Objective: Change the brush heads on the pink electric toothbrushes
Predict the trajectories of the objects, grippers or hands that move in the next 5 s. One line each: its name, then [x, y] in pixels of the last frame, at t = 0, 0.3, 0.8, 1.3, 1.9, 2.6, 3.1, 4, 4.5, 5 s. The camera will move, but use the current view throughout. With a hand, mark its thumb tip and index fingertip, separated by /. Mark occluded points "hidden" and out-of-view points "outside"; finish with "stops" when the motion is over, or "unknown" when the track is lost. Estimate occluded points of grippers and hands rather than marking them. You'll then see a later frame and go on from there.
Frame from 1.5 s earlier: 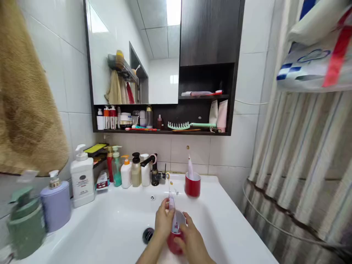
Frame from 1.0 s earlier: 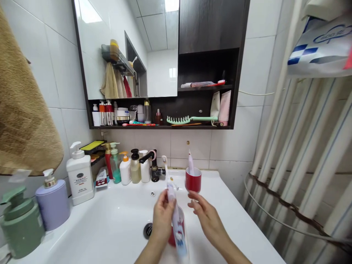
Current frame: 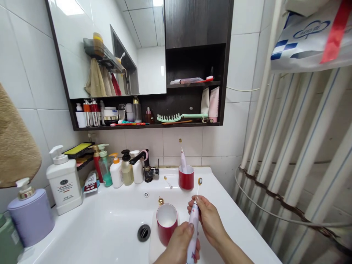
pink patterned electric toothbrush handle: [193, 233] [193, 234] [193, 235] [192, 235] [192, 233] [198, 245] [184, 217] [178, 210] [193, 238] [195, 239]
white brush head with yellow bristles: [198, 188] [197, 188] [200, 189] [200, 188] [201, 188] [199, 187] [172, 182] [168, 181] stops
white brush head with yellow bristles: [168, 182] [168, 182] [168, 182] [168, 182] [168, 182] [168, 182] [168, 182] [158, 183] [202, 189] [199, 189]
left hand: [192, 222]/[196, 234] [193, 223]/[195, 237] [193, 224]/[196, 237] [195, 224]/[195, 236] [194, 225]/[195, 236] [199, 246]/[195, 252] [184, 214]/[188, 224] [178, 207]/[183, 218] [191, 224]/[195, 238] [192, 225]/[199, 239]
right hand: [196, 196]/[193, 199] [195, 195]/[193, 199] [195, 195]/[194, 199] [197, 194]/[194, 198] [196, 195]/[194, 198] [196, 191]/[197, 191] [172, 187]/[171, 188] [165, 184]/[162, 184] [199, 191]/[201, 196] [197, 194]/[198, 199]

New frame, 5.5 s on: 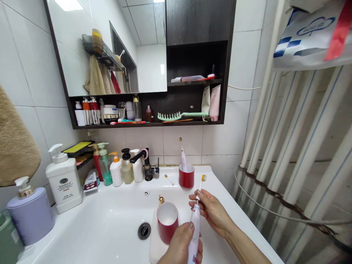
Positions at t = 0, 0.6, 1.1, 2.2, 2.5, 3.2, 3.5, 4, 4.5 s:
pink patterned electric toothbrush handle: [194, 234] [192, 232] [192, 230] [173, 203] [169, 212] [217, 184] [217, 171] [210, 164] [208, 164]
pink and blue electric toothbrush handle: [184, 161] [184, 161] [184, 161] [184, 161] [184, 161] [184, 161] [184, 161] [184, 161] [173, 203]
red cup with white interior: [168, 221] [168, 221] [168, 221] [168, 221] [170, 228] [216, 206] [217, 191] [211, 180] [209, 179]
red cup with white interior: [186, 176] [186, 176] [186, 176] [186, 176] [186, 176] [186, 176] [186, 176] [188, 178] [180, 229]
white brush head with yellow bristles: [201, 187] [197, 186] [198, 185] [193, 162] [171, 175] [218, 156] [218, 149] [210, 145] [208, 145]
white brush head with yellow bristles: [181, 144] [181, 144] [181, 144] [181, 144] [181, 144] [181, 144] [181, 144] [182, 145] [170, 177]
left hand: [191, 220]/[199, 234] [191, 218]/[197, 230] [191, 217]/[195, 229] [171, 215]/[172, 208] [165, 244]/[168, 226] [214, 209]/[218, 208] [217, 190]/[220, 187] [188, 180]/[190, 178] [178, 234]/[183, 228]
right hand: [198, 190]/[195, 194] [194, 193]/[192, 198] [194, 193]/[193, 198] [184, 175]/[180, 178] [167, 186]/[166, 193] [215, 181]/[211, 180] [217, 171]/[213, 171] [213, 162]/[211, 158] [173, 202]/[171, 201]

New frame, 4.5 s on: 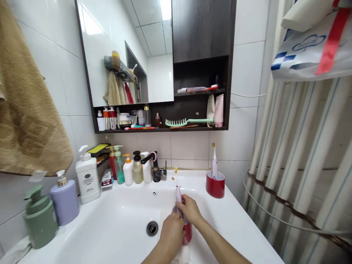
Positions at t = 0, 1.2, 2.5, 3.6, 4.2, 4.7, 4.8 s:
pink and blue electric toothbrush handle: [179, 203] [201, 224] [188, 209] [203, 224] stops
red cup with white interior: [185, 227] [178, 220] stops
white brush head with yellow bristles: [174, 180] [174, 180] [174, 180] [214, 187] [214, 185] [210, 184] [210, 184]
white brush head with yellow bristles: [177, 178] [210, 184] [182, 182] [180, 180] stops
left hand: [182, 230]/[187, 225] [199, 222]/[203, 234] [184, 205]/[190, 218] [199, 224]/[202, 240] [198, 222]/[206, 239] [198, 221]/[204, 238] [197, 220]/[204, 237]
right hand: [178, 201]/[177, 201] [206, 189]/[204, 192] [184, 184]/[184, 185] [211, 188]/[212, 191] [209, 187]/[210, 192] [207, 188]/[206, 194] [206, 189]/[206, 194]

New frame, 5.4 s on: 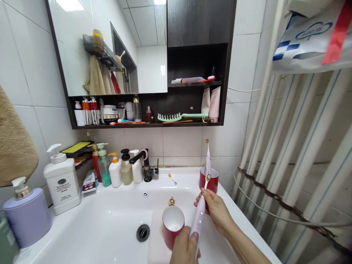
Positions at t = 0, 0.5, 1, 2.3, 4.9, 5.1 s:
pink and blue electric toothbrush handle: [197, 224] [197, 221] [186, 207] [189, 164] [190, 162] [190, 162]
red cup with white interior: [173, 226] [173, 226] [173, 226] [194, 180] [191, 178] [191, 178]
white brush head with yellow bristles: [207, 183] [209, 182] [197, 171] [187, 146] stops
left hand: [197, 229]/[198, 242] [197, 229]/[197, 241] [185, 214]/[187, 214] [191, 181]/[194, 181] [182, 208]/[194, 226] [185, 221]/[187, 233]
right hand: [202, 188]/[201, 197] [203, 188]/[201, 196] [190, 193]/[185, 194] [197, 185]/[195, 176] [199, 212]/[192, 225] [207, 194]/[212, 184]

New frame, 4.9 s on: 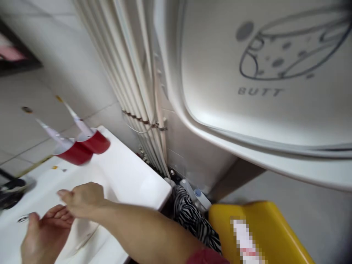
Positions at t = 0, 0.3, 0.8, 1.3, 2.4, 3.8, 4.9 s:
pink patterned electric toothbrush handle: [83, 127] [83, 127] [85, 132] [43, 216] [77, 206] [78, 204] [54, 208]
red cup with white interior: [96, 142] [96, 142] [101, 147] [77, 209] [70, 216] stops
white brush head with yellow bristles: [66, 106] [66, 106] [67, 110] outside [54, 170] [65, 165] [41, 180]
left hand: [33, 210]/[58, 210] [37, 220]/[60, 220] [35, 220]/[55, 219] [11, 229]/[24, 218] [36, 216]/[76, 203] [55, 207]/[74, 210] [7, 225]/[49, 213]
right hand: [59, 193]/[71, 203] [69, 166]/[74, 150] [81, 152]/[87, 151] unknown

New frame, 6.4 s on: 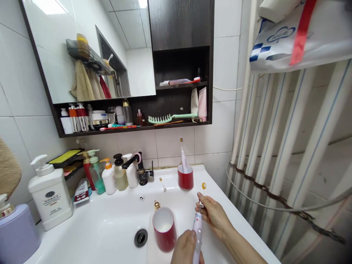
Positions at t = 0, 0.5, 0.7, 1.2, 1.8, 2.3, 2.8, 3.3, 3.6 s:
pink patterned electric toothbrush handle: [197, 237] [195, 236] [192, 236] [199, 245] [186, 231] [194, 234] [192, 235] [192, 234] [190, 231]
white brush head with yellow bristles: [202, 194] [204, 198] [189, 199] [177, 221] [194, 198] [198, 189] [197, 191] [196, 188] [192, 189]
left hand: [194, 228]/[199, 244] [188, 222]/[198, 238] [185, 220]/[196, 236] [191, 227]/[200, 242] [179, 216]/[190, 229] [190, 222]/[197, 237] [186, 220]/[196, 234] [187, 220]/[197, 235] [185, 218]/[195, 232]
right hand: [197, 194]/[202, 202] [196, 194]/[199, 203] [196, 195]/[200, 205] [182, 220]/[174, 216] [192, 192]/[190, 198] [197, 186]/[194, 186] [195, 188]/[192, 189] [194, 189]/[191, 190] [191, 191]/[189, 195]

